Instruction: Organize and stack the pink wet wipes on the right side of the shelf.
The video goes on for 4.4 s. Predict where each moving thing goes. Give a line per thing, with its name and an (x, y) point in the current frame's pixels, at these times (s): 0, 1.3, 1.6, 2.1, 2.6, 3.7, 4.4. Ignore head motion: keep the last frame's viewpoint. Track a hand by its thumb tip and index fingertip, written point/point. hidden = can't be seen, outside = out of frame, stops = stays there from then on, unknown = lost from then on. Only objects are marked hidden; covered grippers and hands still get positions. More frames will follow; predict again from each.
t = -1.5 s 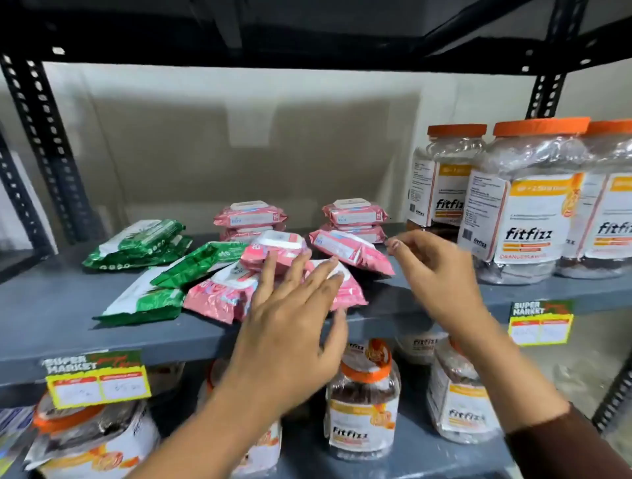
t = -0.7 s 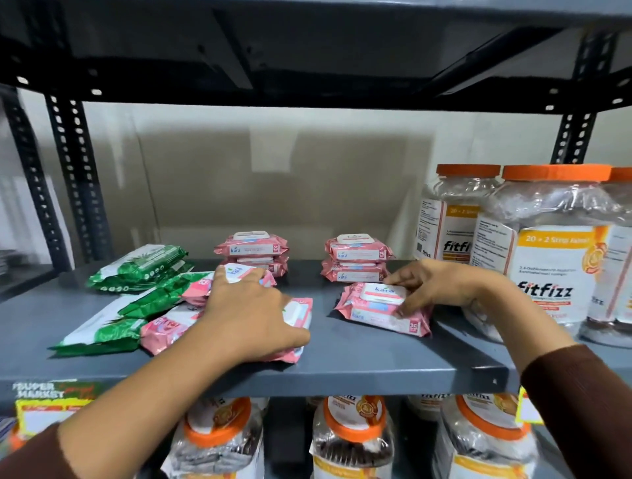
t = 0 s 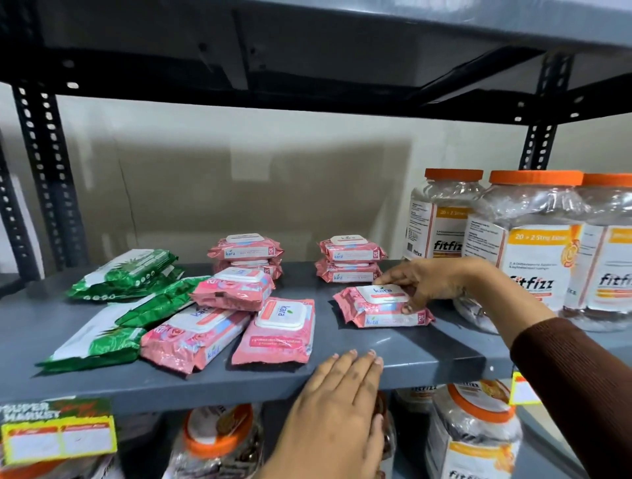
pink wet wipes pack: (382, 305) (369, 297) (369, 304) stops
pink wet wipes pack: (234, 288) (234, 288) (234, 288) (234, 288) (250, 248) (378, 281) (379, 279)
left hand: (381, 441)/(376, 388) (378, 434)/(379, 376) (378, 436)/(380, 378) (372, 442)/(369, 396) (369, 424)/(374, 401) (374, 443)/(362, 390) (373, 446)/(361, 392)
right hand: (411, 319)/(378, 288) (400, 316)/(381, 269) (403, 314)/(365, 279) (283, 290)/(230, 251) (248, 252)/(252, 208) (379, 281)/(365, 260) (398, 283)/(369, 256)

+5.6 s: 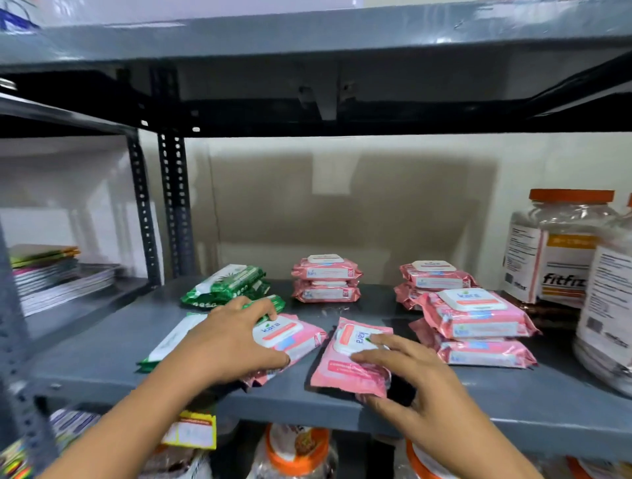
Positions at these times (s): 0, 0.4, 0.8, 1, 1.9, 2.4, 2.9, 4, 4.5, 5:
pink wet wipes pack: (354, 357) (325, 337) (321, 335) (326, 338) (333, 346) (338, 336) (337, 333) (344, 341) stops
pink wet wipes pack: (283, 344) (236, 342) (211, 345) (211, 345) (211, 345) (211, 345) (236, 339) (338, 305) stops
left hand: (289, 362)/(279, 320) (246, 360)/(236, 321) (273, 318)/(268, 334) (291, 341)/(279, 369) (304, 296)/(303, 322) (304, 288)/(339, 300) (240, 372)/(216, 323) (310, 301)/(315, 306) (326, 301)/(320, 327) (319, 281)/(328, 303)
right hand: (358, 405)/(347, 360) (278, 364)/(304, 328) (346, 287)/(346, 316) (360, 294)/(355, 332) (390, 286)/(354, 318) (378, 290)/(342, 319) (369, 323)/(355, 306) (360, 329)/(352, 288) (383, 285)/(359, 278) (378, 315)/(351, 300)

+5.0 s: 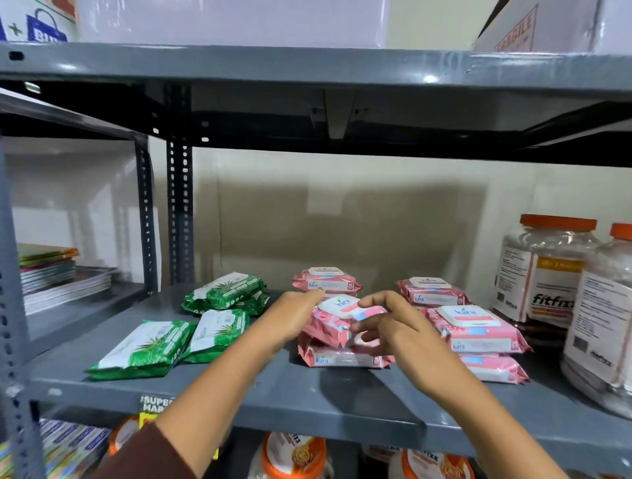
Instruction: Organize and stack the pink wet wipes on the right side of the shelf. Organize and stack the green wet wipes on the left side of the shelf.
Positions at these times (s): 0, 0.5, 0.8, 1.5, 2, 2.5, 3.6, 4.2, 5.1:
green wet wipes pack: (215, 334) (215, 334) (215, 334) (258, 361) (323, 401) (304, 386) (310, 383) stops
green wet wipes pack: (143, 349) (143, 349) (143, 349) (143, 349) (143, 349) (179, 336) (149, 347) (154, 350) (157, 337)
left hand: (326, 293)/(332, 315) (318, 333)/(318, 320) (319, 327)/(317, 319) (260, 396)/(243, 351) (281, 408)/(317, 369) (205, 335)/(183, 336) (136, 334)/(148, 344) (144, 345)/(147, 319) (232, 374)/(231, 348)
right hand: (384, 327)/(359, 312) (372, 322)/(362, 300) (372, 326)/(365, 298) (403, 380)/(393, 366) (349, 418)/(338, 392) (344, 400)/(337, 371) (145, 375)/(157, 361) (163, 364)/(179, 325) (316, 335)/(316, 321)

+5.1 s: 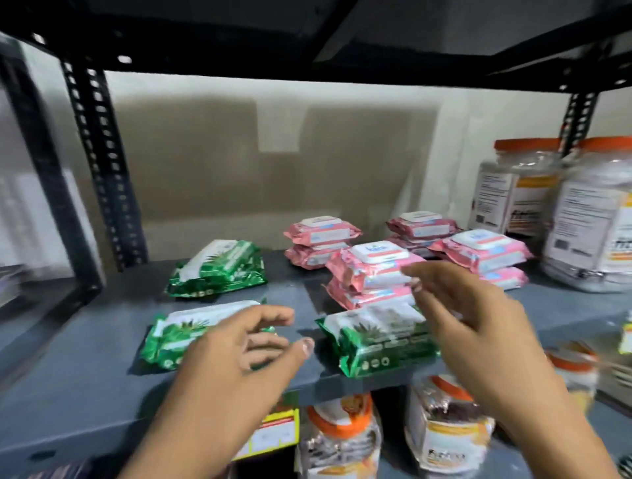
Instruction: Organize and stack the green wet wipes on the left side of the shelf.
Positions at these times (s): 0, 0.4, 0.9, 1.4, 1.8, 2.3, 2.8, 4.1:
green wet wipes pack: (380, 337) (378, 337) (273, 265) (206, 311) (211, 307) (182, 324) (201, 310) (203, 310)
left hand: (313, 356)/(302, 328) (400, 393)/(362, 306) (254, 264)/(267, 282) (160, 298)/(166, 294) (169, 306)/(143, 351) (168, 342)/(155, 299) (165, 324)/(154, 327) (182, 256)/(160, 260)
right hand: (409, 288)/(397, 274) (440, 312)/(421, 306) (285, 331)/(284, 271) (271, 328)/(222, 298) (243, 267)/(226, 274) (235, 319)/(218, 320) (241, 326)/(226, 308) (234, 247)/(236, 253)

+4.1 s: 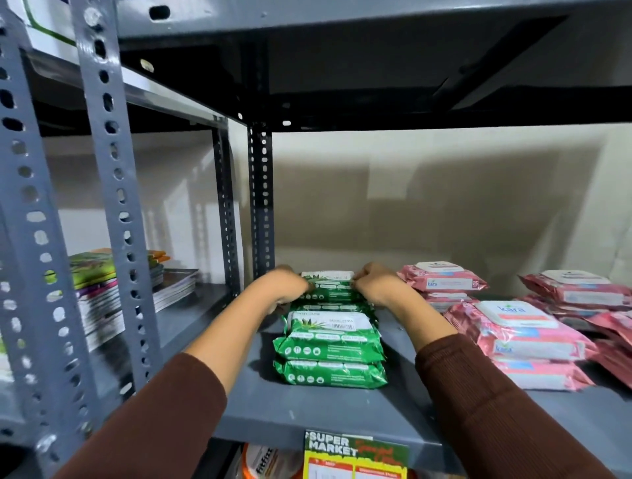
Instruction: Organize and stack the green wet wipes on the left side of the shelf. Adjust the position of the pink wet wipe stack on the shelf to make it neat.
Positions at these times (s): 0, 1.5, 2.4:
pink wet wipes pack: (614, 359) (614, 359) outside
pink wet wipes pack: (614, 327) (614, 327) outside
pink wet wipes pack: (538, 373) (509, 389) (501, 390)
pink wet wipes pack: (520, 330) (502, 340) (495, 343)
left hand: (311, 281)/(293, 281) (478, 332)/(484, 319) outside
right hand: (355, 280)/(355, 285) (531, 323)/(520, 316) outside

